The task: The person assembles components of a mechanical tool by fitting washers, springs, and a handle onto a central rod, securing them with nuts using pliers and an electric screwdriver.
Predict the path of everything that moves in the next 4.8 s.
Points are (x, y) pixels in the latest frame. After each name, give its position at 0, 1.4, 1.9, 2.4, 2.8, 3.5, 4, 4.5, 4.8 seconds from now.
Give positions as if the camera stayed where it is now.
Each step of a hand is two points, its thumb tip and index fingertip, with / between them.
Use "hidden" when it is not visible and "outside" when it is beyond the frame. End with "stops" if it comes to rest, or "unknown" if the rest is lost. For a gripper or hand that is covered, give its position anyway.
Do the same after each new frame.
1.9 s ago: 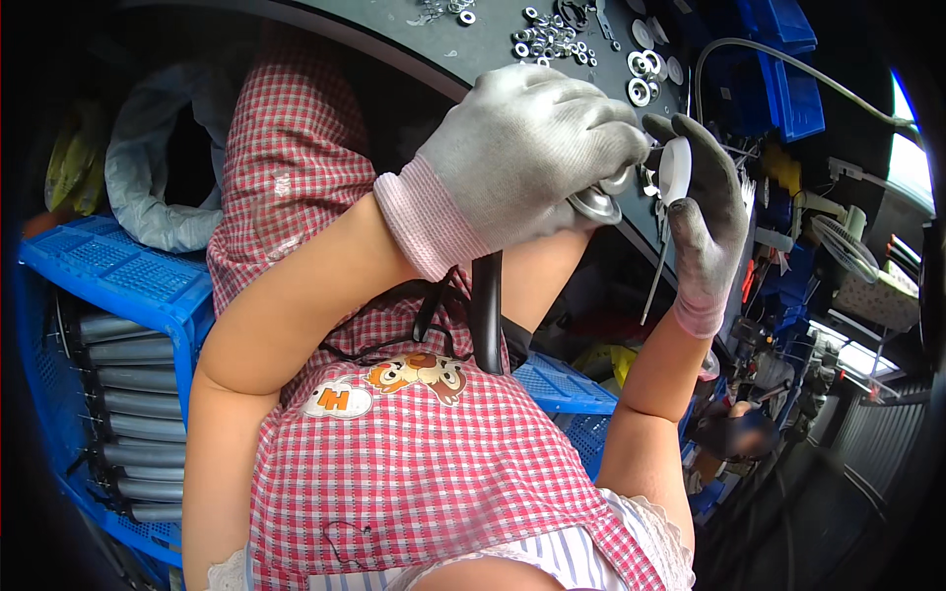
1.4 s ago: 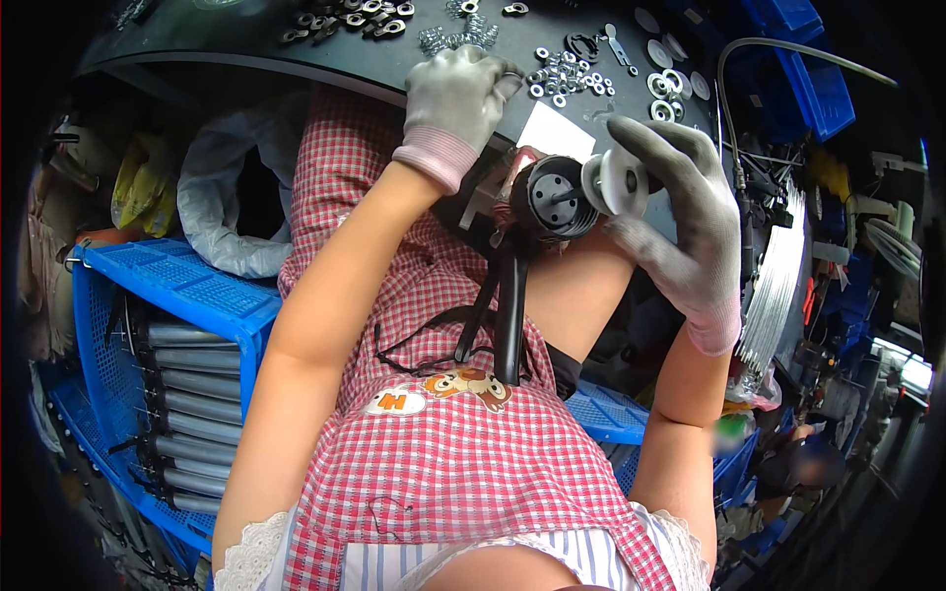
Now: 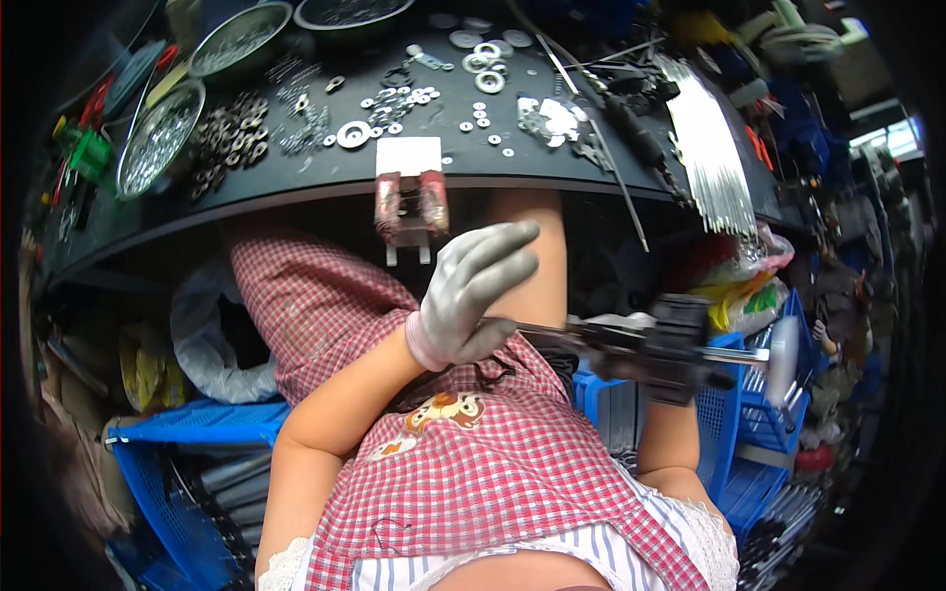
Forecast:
black caulking gun handle with rod and plunger: (636, 352) (532, 262) (552, 317) (510, 257) (577, 281) (543, 277) (140, 286) (228, 231) (366, 283)
silver aluminum barrel tube: hidden (692, 482) (809, 299) (811, 284) (775, 291) (712, 245) (115, 79) (324, 0) (603, 245)
left hand: (527, 314)/(538, 241) (525, 240)/(519, 244) (539, 304)/(531, 312) (490, 257)/(484, 260) (568, 257)/(561, 267) (571, 262)/(612, 193) (195, 143)/(171, 112) (257, 161)/(226, 115) (387, 266)/(412, 184)
right hand: (601, 312)/(606, 281) (696, 495)/(705, 491) (851, 360)/(844, 339) (858, 327)/(850, 295) (743, 319)/(733, 243) (600, 287)/(596, 282) (538, 345)/(537, 344) (603, 304)/(607, 289) (752, 292)/(743, 270)

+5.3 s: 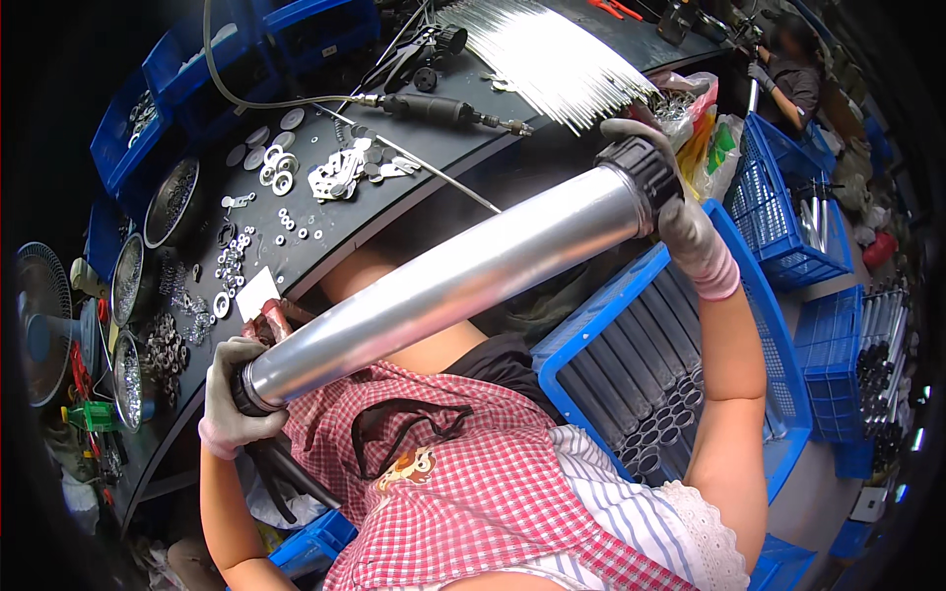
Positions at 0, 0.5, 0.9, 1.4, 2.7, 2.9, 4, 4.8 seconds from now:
black caulking gun handle with rod and plunger: (254, 421) (234, 394) (239, 400) (240, 400) (180, 388) (198, 421) (226, 431) (231, 564)
silver aluminum barrel tube: (451, 281) (461, 315) (433, 303) (409, 312) (373, 314) (390, 313) (394, 342) (180, 338)
black ribbed barrel end cap: (645, 180) (671, 246) (641, 222) (620, 228) (547, 249) (581, 235) (581, 241) outside
left hand: (279, 412)/(252, 351) (259, 424)/(249, 358) (267, 417)/(254, 336) (269, 418)/(256, 351) (208, 406)/(198, 342) (220, 429)/(206, 371) (245, 454)/(245, 394) (233, 548)/(177, 528)
right hand: (669, 225)/(609, 132) (731, 315)/(634, 182) (669, 233)/(590, 161) (616, 280)/(579, 183) (560, 266)/(526, 223) (578, 290)/(562, 194) (581, 284)/(538, 195) outside

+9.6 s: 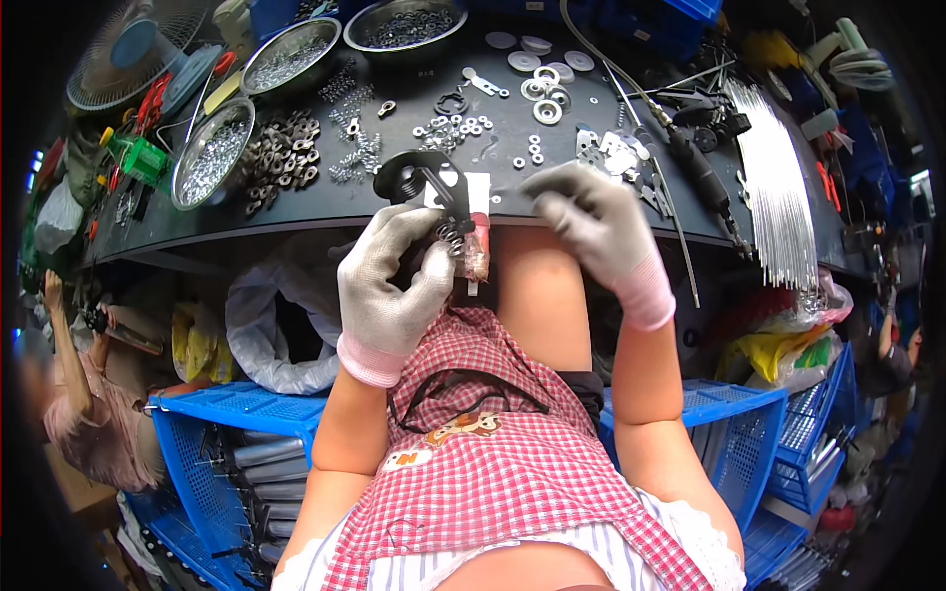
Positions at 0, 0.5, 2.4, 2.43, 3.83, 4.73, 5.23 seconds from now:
black caulking gun handle frame: (429, 192) (404, 178) (345, 195) (356, 193) (563, 206) (551, 189) (529, 186)
small coil spring: (451, 236) (423, 205) hidden hidden hidden (559, 229) (537, 229)
flat metal release plate: hidden hidden (362, 193) (374, 205) (590, 249) (554, 240) (530, 242)
left hand: (438, 248)/(438, 220) (414, 218)/(416, 198) (370, 272)/(345, 217) (380, 271)/(353, 210) (569, 259)/(597, 195) (522, 243)/(565, 186) (505, 252)/(542, 182)
right hand: (537, 205)/(535, 189) (591, 170)/(603, 154) (380, 189)/(372, 164) (392, 193)/(384, 168) (597, 225)/(608, 213) (737, 181)/(745, 179) (770, 193)/(772, 195)

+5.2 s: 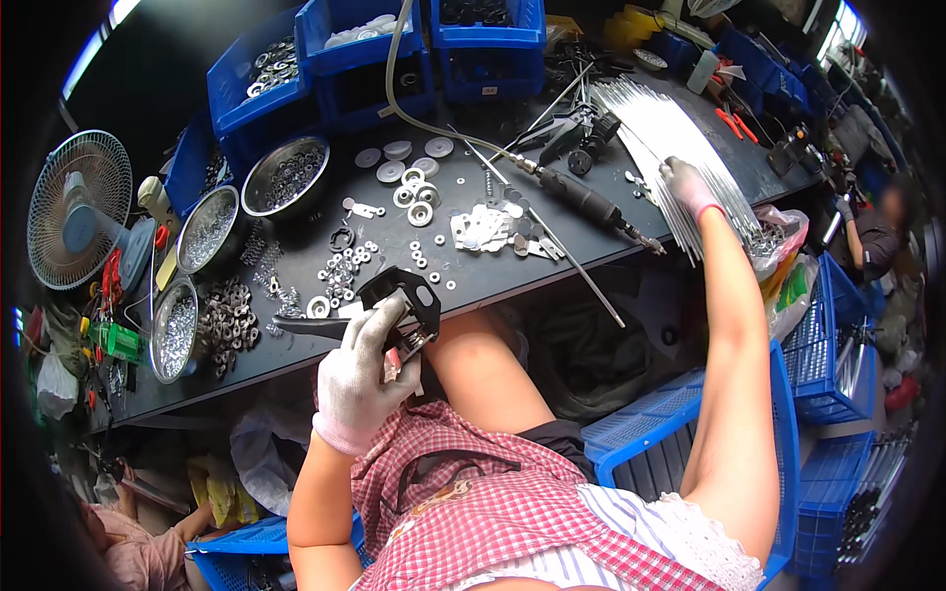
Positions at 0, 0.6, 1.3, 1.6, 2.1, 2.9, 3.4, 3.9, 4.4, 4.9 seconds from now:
black caulking gun handle frame: (392, 304) (422, 323) (401, 348) (396, 344) (275, 430) (361, 403) (366, 407) (374, 406) (378, 412) (419, 424)
small coil spring: (412, 335) (469, 356) (442, 374) (444, 376) (254, 417) (342, 391) (345, 393) hidden hidden hidden
flat metal release plate: (411, 347) (457, 368) (427, 391) (434, 388) (258, 438) (337, 404) (341, 406) (350, 405) (356, 404) (412, 416)
long steel rod: hidden (485, 261) (463, 298) (437, 292) (488, 309) (521, 333) (524, 337) (520, 350) (508, 374) (422, 409)
left hand: (401, 360)/(394, 300) (445, 376)/(445, 315) (435, 391)/(418, 332) (424, 392)/(415, 336) (246, 432)/(288, 382) (309, 403)/(374, 365) (323, 409)/(379, 351) (328, 402)/(381, 355) (333, 403)/(398, 374) (404, 420)/(457, 397)
right hand: (660, 168)/(665, 167) (473, 320)/(459, 324) (432, 341)/(424, 324) (448, 350)/(431, 325) (570, 355)/(554, 337) (596, 321)/(572, 313) (601, 324)/(572, 310) (578, 338)/(547, 327) (560, 371)/(527, 355) (522, 397)/(499, 384)

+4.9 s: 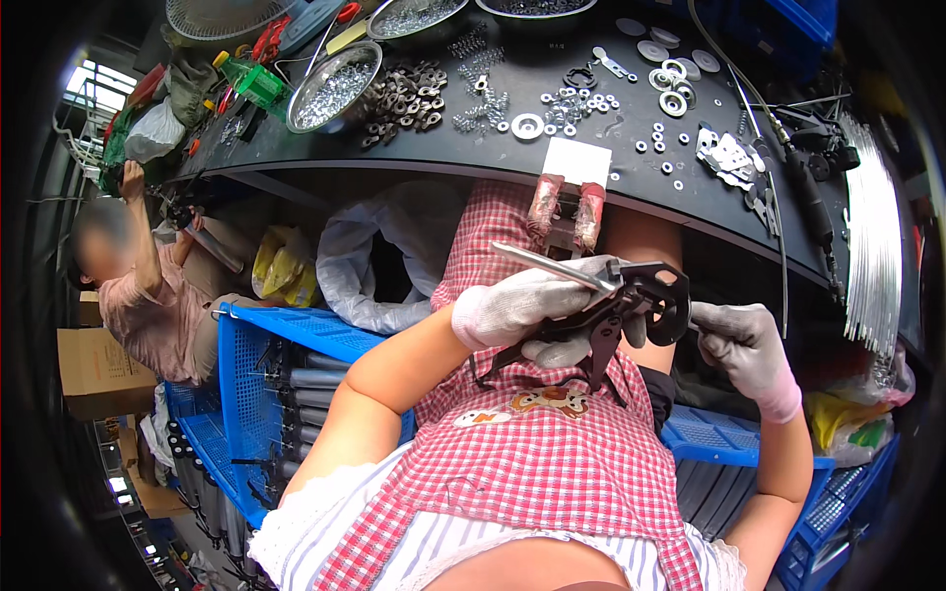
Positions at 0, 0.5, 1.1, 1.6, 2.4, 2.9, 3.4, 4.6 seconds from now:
black caulking gun handle frame: (628, 303) (533, 232) (653, 317) (599, 281) (555, 232) stops
small coil spring: hidden (489, 210) (640, 264) hidden hidden hidden hidden hidden
flat metal release plate: (600, 288) (475, 235) (624, 285) hidden hidden hidden hidden hidden
long steel rod: (606, 287) (534, 222) (553, 253) (624, 243) (562, 210) (562, 210) (562, 210) hidden
black ribbed base cap: hidden hidden hidden hidden hidden hidden (738, 347) (636, 147)
left hand: (604, 287)/(647, 299) (462, 226)/(531, 203) (608, 267)/(695, 298) (574, 256)/(605, 271) (470, 244)/(486, 242) (480, 58)/(479, 48) (480, 48)/(494, 40) (576, 247)/(577, 220)
right hand: (695, 342)/(679, 313) (760, 273)/(761, 280) (739, 315)/(736, 303) (679, 239)/(705, 212) (649, 306)/(650, 298) (709, 339)/(716, 329) (729, 356)/(745, 358) (634, 145)/(647, 107)

